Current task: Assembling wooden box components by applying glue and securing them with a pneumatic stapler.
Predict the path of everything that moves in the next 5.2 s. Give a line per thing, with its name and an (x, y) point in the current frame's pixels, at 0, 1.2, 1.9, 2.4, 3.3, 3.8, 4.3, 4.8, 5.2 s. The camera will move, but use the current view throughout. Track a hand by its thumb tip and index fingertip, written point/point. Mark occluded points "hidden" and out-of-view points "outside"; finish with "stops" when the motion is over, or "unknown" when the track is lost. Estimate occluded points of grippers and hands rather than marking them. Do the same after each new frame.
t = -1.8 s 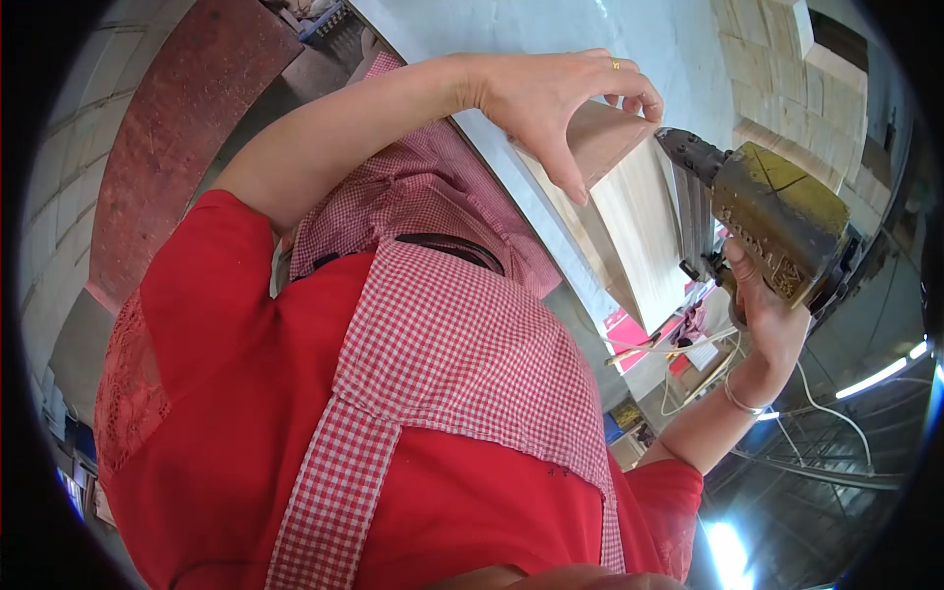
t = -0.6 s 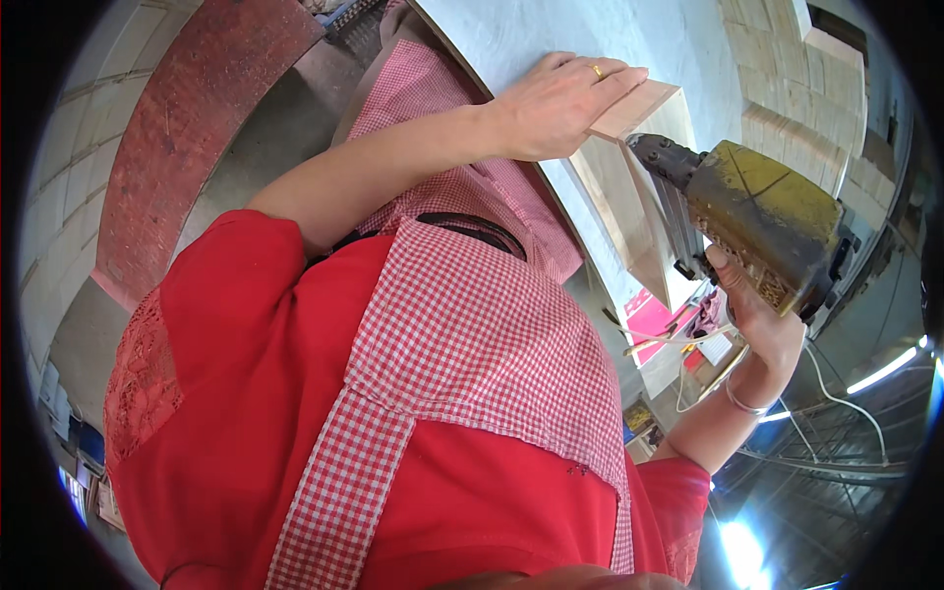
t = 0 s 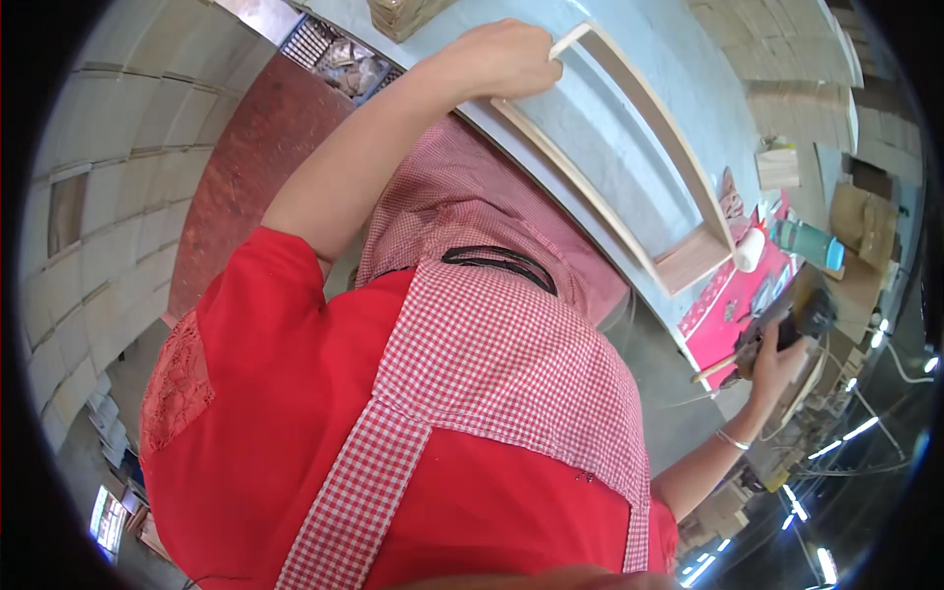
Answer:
yellow and black pneumatic stapler: (782, 324) (736, 321) stops
rectangular wooden box frame: (627, 162) (648, 154) (632, 138) stops
white glue bottle with red nozzle: (749, 248) (749, 248) (751, 233) (783, 253) (632, 147) (668, 89) (701, 133) (737, 212) (746, 255)
left hand: (556, 74)/(529, 68) outside outside (438, 50)/(436, 72) (367, 71)/(368, 117) (362, 84)/(368, 123) (367, 93)/(374, 126) (375, 95)/(377, 127) (376, 97)/(376, 127)
right hand: (776, 319)/(788, 318) (752, 266)/(721, 223) (742, 223)/(753, 237) (781, 251)/(777, 258) (622, 158)/(674, 136) (660, 93)/(703, 93) (700, 131)/(730, 140) (741, 214)/(759, 221) (754, 258)/(762, 267)

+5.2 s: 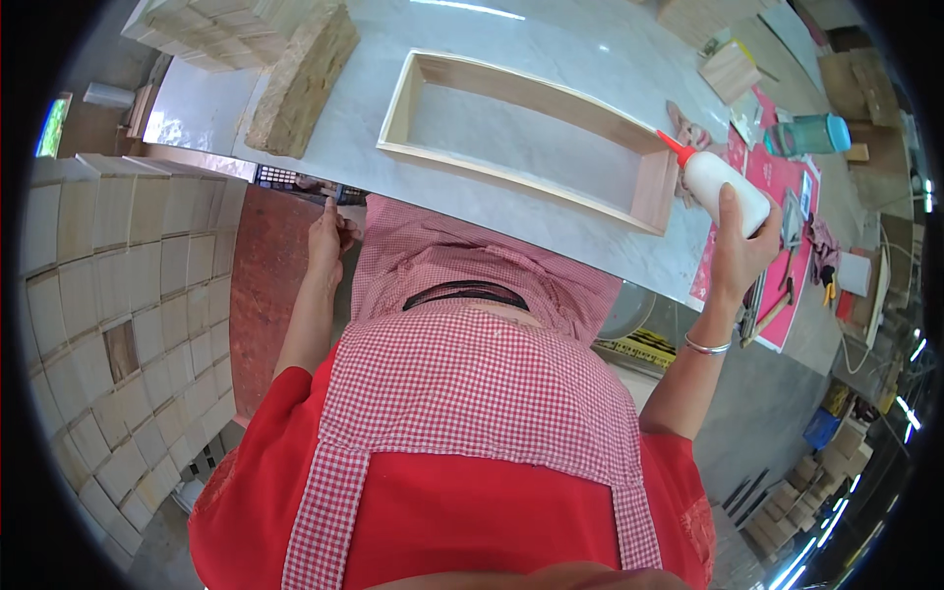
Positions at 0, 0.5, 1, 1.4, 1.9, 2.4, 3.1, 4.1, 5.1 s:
white glue bottle with red nozzle: (721, 187) (737, 218) (726, 276) (606, 199) (504, 156) (628, 219) (718, 291) (730, 244) (743, 192)
left hand: (328, 198)/(340, 222) (330, 201)/(341, 224) (331, 201)/(342, 224) (333, 212)/(348, 232) (327, 229)/(342, 246) (334, 216)/(347, 237) (331, 207)/(341, 228) (322, 211)/(334, 233) (318, 205)/(316, 206)
right hand: (728, 186)/(748, 191) (743, 215)/(761, 218) (735, 273)/(756, 267) (624, 205)/(649, 183) (502, 153)/(543, 129) (637, 217)/(667, 203) (729, 289)/(745, 286) (742, 242)/(751, 242) (766, 300)/(763, 300)

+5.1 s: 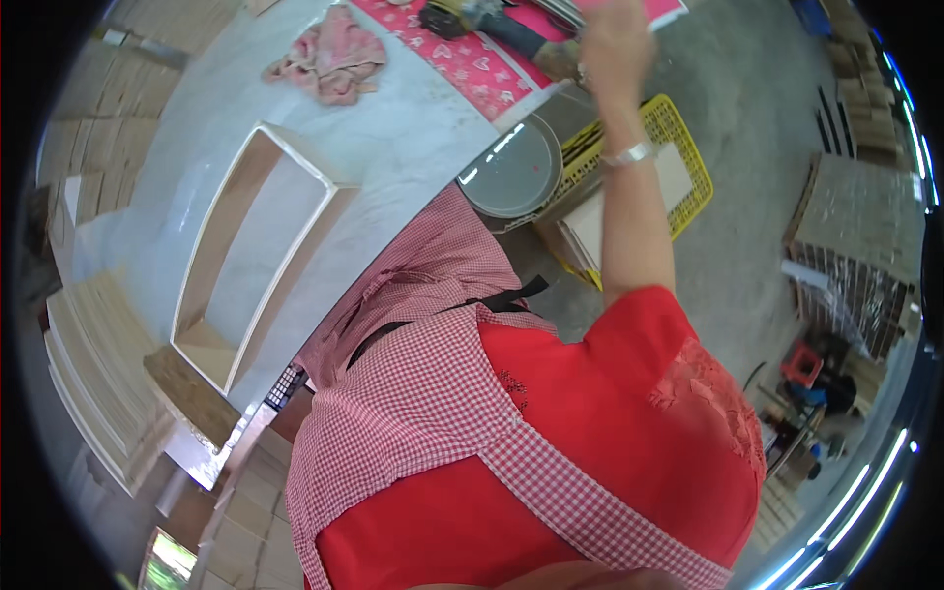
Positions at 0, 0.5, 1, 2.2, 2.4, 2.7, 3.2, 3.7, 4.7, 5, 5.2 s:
thin rectangular wooden panel: (627, 206) (631, 210) (656, 189) (239, 267) (249, 259) (251, 259) (254, 250) (257, 248) (241, 261) (250, 255) (258, 246)
left hand: (306, 378)/(307, 379) (293, 344)/(294, 342) (294, 365)/(296, 361) (237, 375)/(230, 373) (238, 379)/(231, 377) (237, 380)/(231, 380) (238, 382)/(232, 383) (240, 391)/(229, 390) (330, 216)/(276, 195) (212, 261)/(178, 266) (199, 333)/(190, 339)
right hand: (591, 3)/(593, 5) (604, 197)/(651, 225) (663, 171)/(667, 186) (305, 215)/(205, 222) (307, 222)/(210, 231) (295, 215)/(225, 205) (377, 168)/(375, 160) (375, 173)/(376, 168) (292, 135)/(297, 123) (297, 125)/(296, 107) (310, 115)/(309, 95)

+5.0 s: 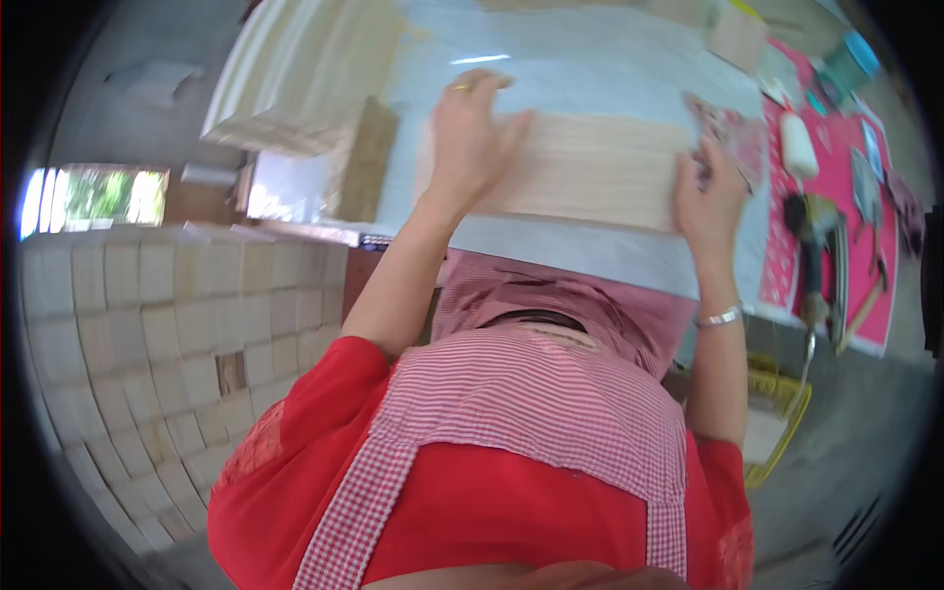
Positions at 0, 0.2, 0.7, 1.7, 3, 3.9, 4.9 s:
yellow and black pneumatic stapler: (817, 251) (817, 251) (817, 251) (817, 251) (817, 251) (798, 274) (788, 222)
left hand: (541, 134)/(510, 98) (439, 144)/(421, 136) (431, 148)/(427, 145) (650, 222)/(646, 162) (643, 222)/(640, 169) (673, 226)/(671, 158) (674, 226)/(678, 166)
right hand: (687, 156)/(695, 145) (696, 161)/(704, 149) (693, 158)/(697, 146) (692, 240)/(698, 228) (788, 262)/(809, 247) (777, 304)/(798, 278) (761, 250)/(776, 253)

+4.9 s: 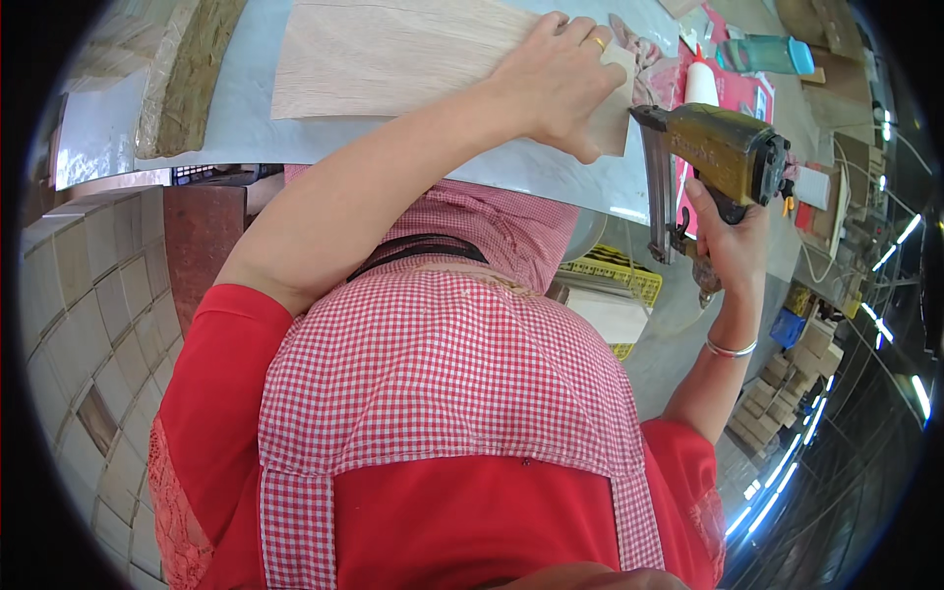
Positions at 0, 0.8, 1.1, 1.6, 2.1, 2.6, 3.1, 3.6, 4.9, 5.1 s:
yellow and black pneumatic stapler: (715, 162) (726, 115) (722, 100) (720, 105) (708, 139) (668, 154) (669, 154) (558, 137) (502, 32) (515, 29)
rectangular wooden box frame: hidden hidden hidden hidden (441, 123) (436, 138) hidden hidden (356, 106) (320, 87)
thin rectangular wooden panel: (450, 66) (453, 68) (453, 67) (447, 60) (456, 63) (461, 65) (446, 68) (406, 70) (361, 47) (343, 42)
left hand: (584, 137)/(599, 80) (585, 140)/(604, 79) (583, 143)/(602, 81) (557, 145)/(577, 66) (338, 105)/(351, 16) (379, 123)/(371, 32) (375, 112)/(359, 25) (341, 131)/(348, 47) (360, 136)/outside (351, 138)/outside
right hand: (688, 180)/(695, 183) (701, 131)/(708, 148) (698, 116)/(708, 140) (706, 120)/(713, 135) (683, 157)/(694, 181) (634, 183)/(647, 197) (629, 191)/(644, 193) (504, 202)/(535, 166) (444, 108)/(481, 91) (449, 109)/(487, 92)

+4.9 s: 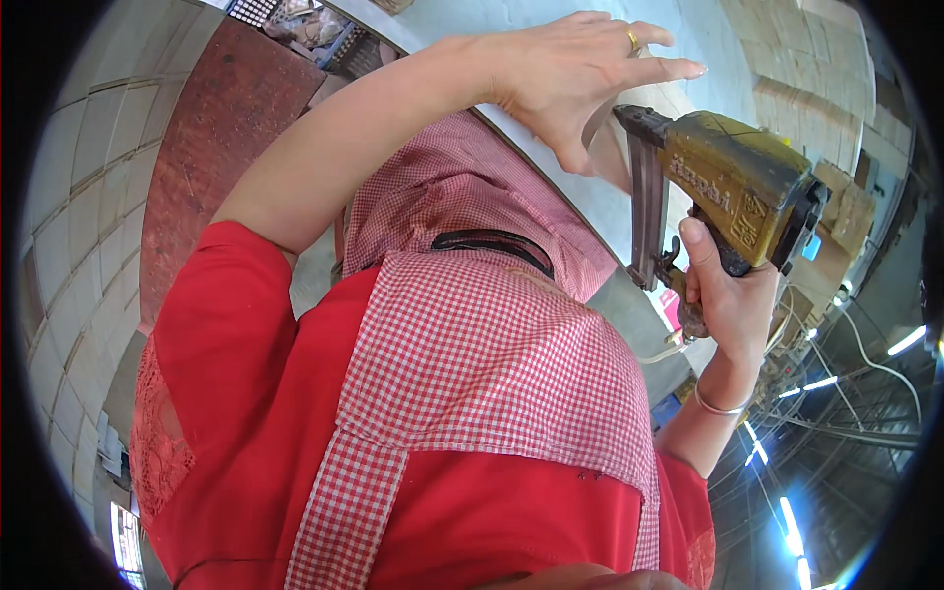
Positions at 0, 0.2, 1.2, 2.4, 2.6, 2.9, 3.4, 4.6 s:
yellow and black pneumatic stapler: (726, 184) (733, 190) (758, 138) (775, 212) (771, 209) (774, 204) (782, 216) (683, 289)
rectangular wooden box frame: (608, 136) (603, 98) (580, 124) (555, 88) (556, 85) (553, 85) (555, 82) (757, 203)
thin rectangular wooden panel: (656, 106) (661, 99) (634, 152) (657, 162) (657, 161) (653, 161) (656, 161) (719, 246)
left hand: (592, 161)/(697, 54) (587, 158)/(656, 17) (625, 95)/(595, 23) (633, 203)/(684, 159) (635, 204)/(685, 158) (634, 207)/(683, 159) (634, 196)/(679, 156) (674, 219)/(689, 227)
right hand: (688, 219)/(696, 212) (690, 222)/(698, 216) (730, 161)/(733, 169) (754, 226)/(754, 236) (751, 224)/(751, 234) (754, 218)/(755, 228) (769, 235)/(768, 251) (703, 272)/(710, 270)

